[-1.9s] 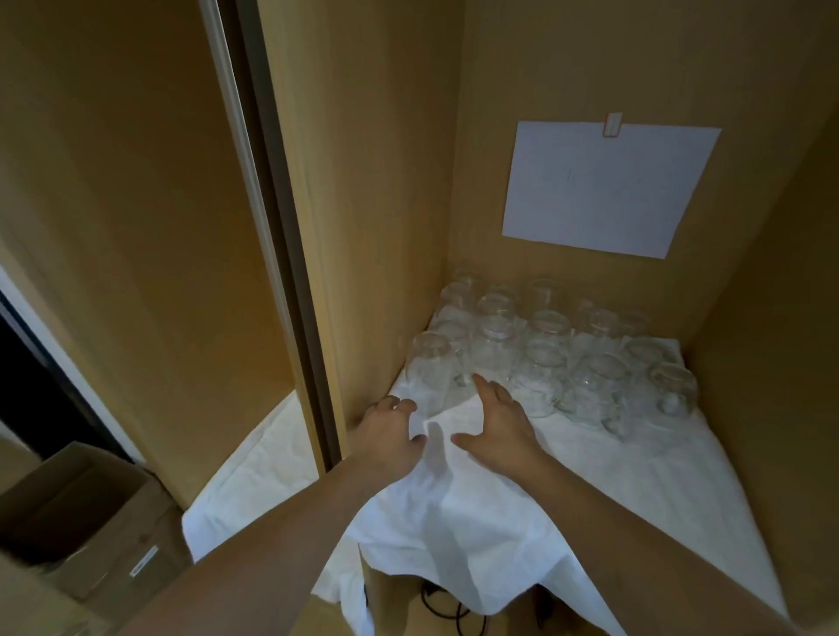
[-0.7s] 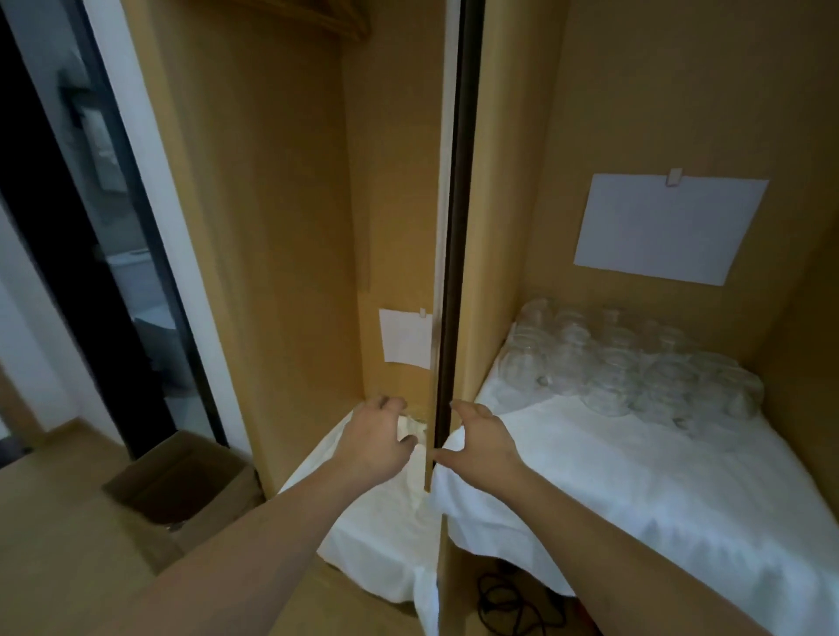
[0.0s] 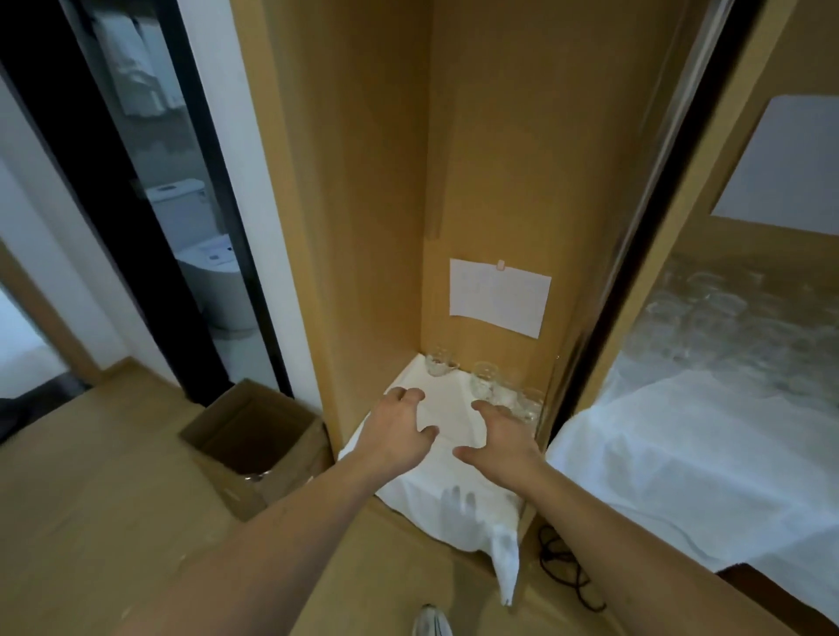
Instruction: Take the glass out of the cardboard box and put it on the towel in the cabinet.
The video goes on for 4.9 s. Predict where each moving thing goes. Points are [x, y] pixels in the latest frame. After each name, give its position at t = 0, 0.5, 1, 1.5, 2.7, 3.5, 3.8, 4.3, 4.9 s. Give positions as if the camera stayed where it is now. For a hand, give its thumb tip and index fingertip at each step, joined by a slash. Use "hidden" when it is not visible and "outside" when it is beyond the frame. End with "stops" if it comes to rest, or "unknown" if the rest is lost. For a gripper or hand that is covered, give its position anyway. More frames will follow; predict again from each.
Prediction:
dimpled glass mug: [438, 361] [438, 361] [438, 361] [438, 361] [434, 369] [443, 340] [427, 306] [389, 271] [368, 286]
dimpled glass mug: [484, 382] [484, 382] [484, 382] [484, 382] [486, 381] [495, 361] [497, 319] [483, 276] [482, 305]
left hand: [438, 421]/[421, 389] [420, 353]/[408, 335] [431, 341]/[420, 329] [437, 355]/[426, 352] [443, 375]/[429, 354] [450, 346]/[436, 323] [441, 304]/[416, 272] [403, 252]/[363, 227] [365, 252]/[351, 237]
right hand: [451, 444]/[473, 397] [428, 373]/[449, 348] [447, 354]/[466, 350] [465, 374]/[485, 379] [472, 389]/[475, 396] [479, 365]/[484, 368] [483, 326]/[491, 325] [460, 298]/[491, 298] [447, 318]/[473, 344]

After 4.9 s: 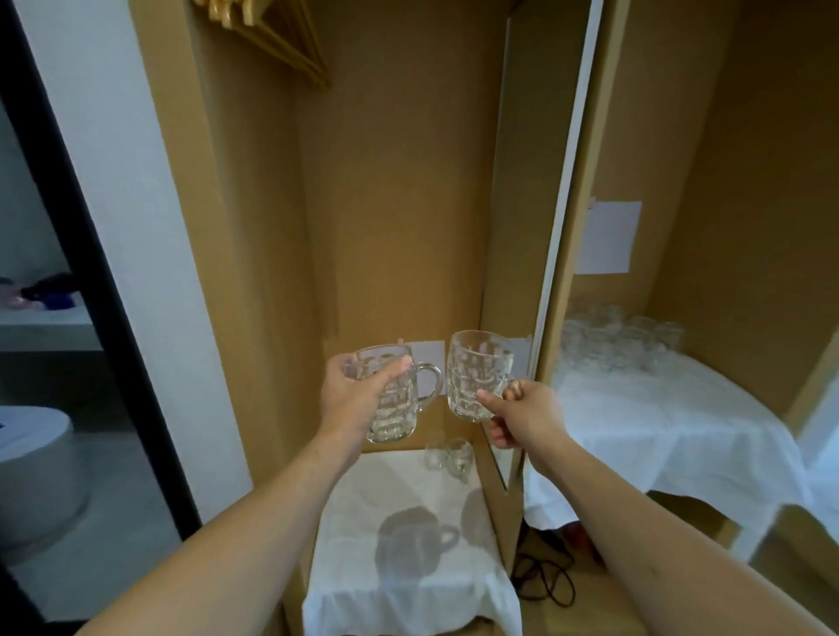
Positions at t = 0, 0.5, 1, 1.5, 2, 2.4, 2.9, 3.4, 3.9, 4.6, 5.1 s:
dimpled glass mug: [389, 392] [500, 393] [657, 413] [669, 400] [625, 372] [617, 376] [614, 379] [604, 372] [599, 380] [588, 379] [584, 372]
dimpled glass mug: [478, 375] [586, 389] [740, 407] [744, 409] [683, 378] [660, 372] [648, 376] [645, 376] [649, 375] [647, 373] [626, 370]
left hand: [415, 363]/[368, 355] [540, 352]/[477, 350] [705, 375]/[628, 367] [711, 376]/[648, 361] [658, 360]/[611, 350] [651, 376]/[599, 357] [643, 386]/[600, 360] [638, 377]/[595, 364] [627, 381]/[592, 353] [616, 372]/[579, 352] [605, 365]/[576, 343]
right hand: [478, 392]/[511, 403] [589, 410]/[627, 421] [750, 430]/[807, 441] [754, 426]/[805, 433] [687, 387]/[717, 394] [668, 389]/[685, 390] [677, 391]/[670, 375] [661, 396]/[649, 372] [666, 395]/[649, 374] [652, 385]/[636, 345] [641, 379]/[609, 346]

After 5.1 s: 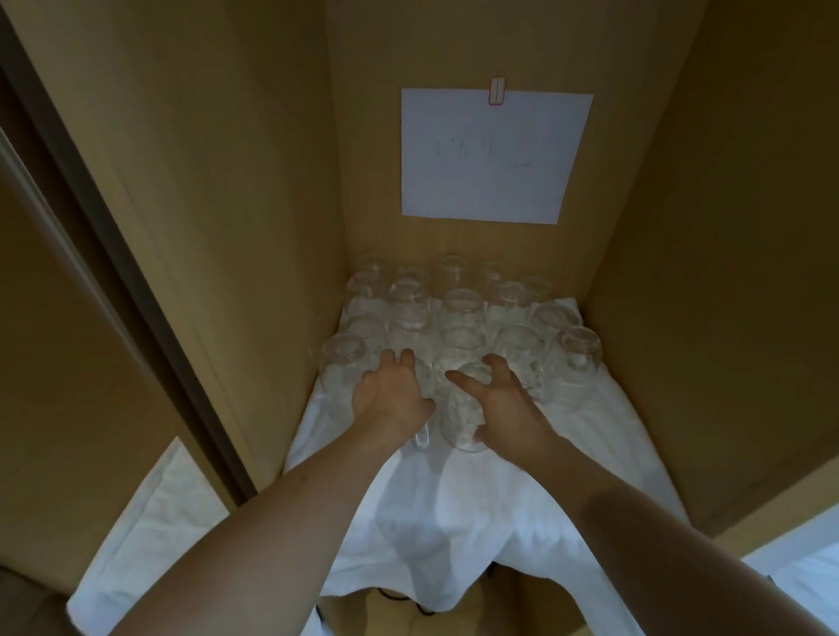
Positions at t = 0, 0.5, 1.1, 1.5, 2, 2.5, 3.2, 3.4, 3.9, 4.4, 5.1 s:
left hand: [433, 397]/[405, 350] [436, 393]/[405, 341] [414, 427]/[383, 370] [281, 569]/[241, 495] outside outside [44, 514]/[32, 459] [71, 488]/[63, 439] [85, 455]/[87, 416] [149, 435]/[151, 406] [267, 430]/[263, 412]
right hand: [487, 428]/[449, 366] [473, 431]/[458, 355] [454, 457]/[457, 371] [344, 556]/[340, 454] outside/[117, 573] outside [81, 546]/[129, 465] [95, 515]/[143, 448] [118, 489]/[174, 441] [174, 468]/[227, 438] [276, 454]/[312, 452]

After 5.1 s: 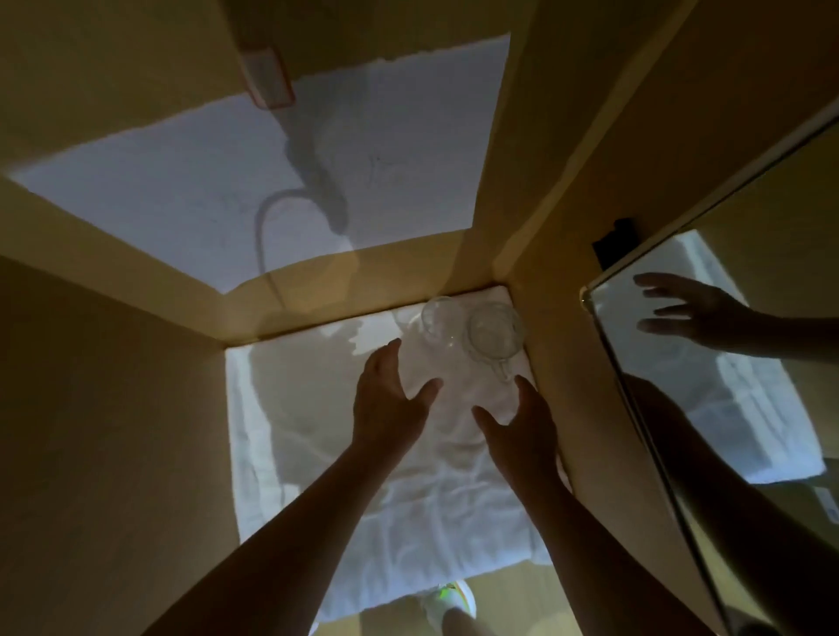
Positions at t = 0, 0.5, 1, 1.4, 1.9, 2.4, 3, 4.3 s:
tall smooth glass: [442, 323] [443, 324] [385, 352] [176, 470] hidden hidden hidden hidden
dimpled glass mug: [494, 333] [494, 333] [496, 368] [516, 457] hidden hidden hidden hidden
left hand: [439, 377]/[394, 338] [468, 353]/[439, 306] [419, 388]/[378, 337] outside/[103, 522] unknown
right hand: [472, 406]/[518, 376] [476, 377]/[494, 373] [484, 403]/[487, 405] [504, 623]/[484, 561] unknown

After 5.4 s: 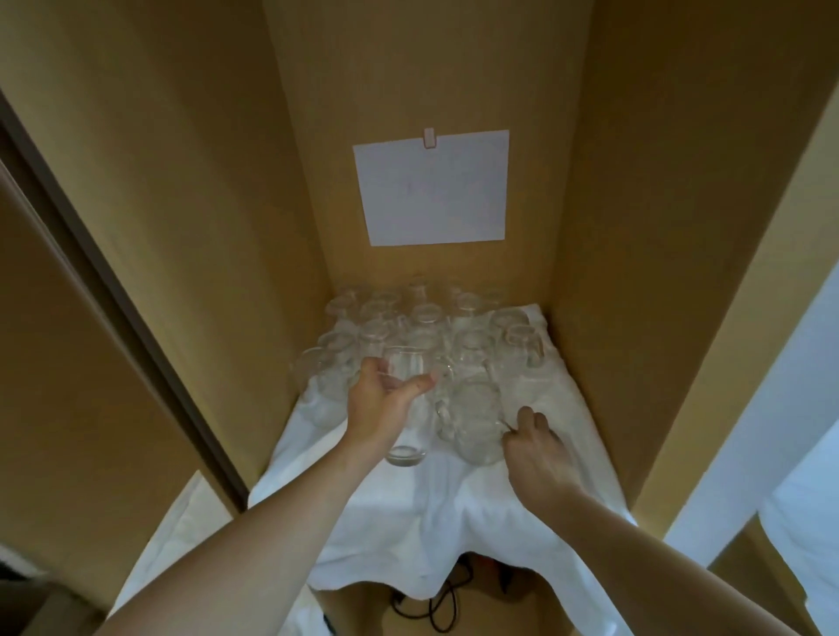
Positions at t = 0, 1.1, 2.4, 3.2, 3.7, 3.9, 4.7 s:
tall smooth glass: [408, 405] [433, 367] [555, 371] [521, 369] [527, 372] stops
dimpled glass mug: [477, 420] [494, 416] stops
left hand: [438, 372]/[396, 365] [473, 357]/[434, 340] [463, 389]/[453, 346] [434, 373]/[429, 335] [384, 360]/[382, 325] [376, 342]/[370, 318] [365, 290]/[356, 278]
right hand: [532, 457]/[515, 452] [490, 419]/[496, 388] [562, 396]/[542, 367] [509, 399]/[511, 333] [421, 381]/[434, 320] [405, 363]/[419, 315] [387, 296]/[384, 275]

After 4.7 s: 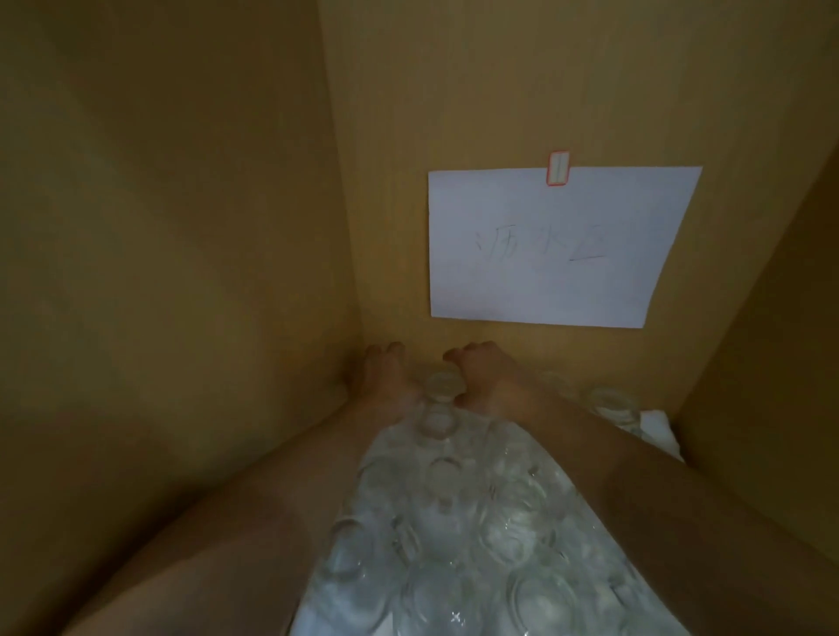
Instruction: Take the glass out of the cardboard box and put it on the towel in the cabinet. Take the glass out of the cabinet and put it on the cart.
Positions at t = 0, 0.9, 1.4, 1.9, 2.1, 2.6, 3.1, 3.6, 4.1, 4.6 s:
tall smooth glass: hidden [400, 365] [388, 335] [392, 316] [367, 374] hidden hidden hidden hidden hidden
dimpled glass mug: [446, 386] [444, 386] [448, 361] [598, 267] [764, 286] hidden hidden hidden hidden hidden
left hand: [419, 383]/[404, 358] [416, 373]/[399, 346] [411, 322]/[381, 292] [417, 263]/[337, 284] [377, 329]/[342, 328] outside unknown
right hand: [454, 400]/[447, 358] [437, 406]/[438, 394] [446, 350]/[445, 329] [674, 281]/[652, 280] outside/[811, 307] unknown

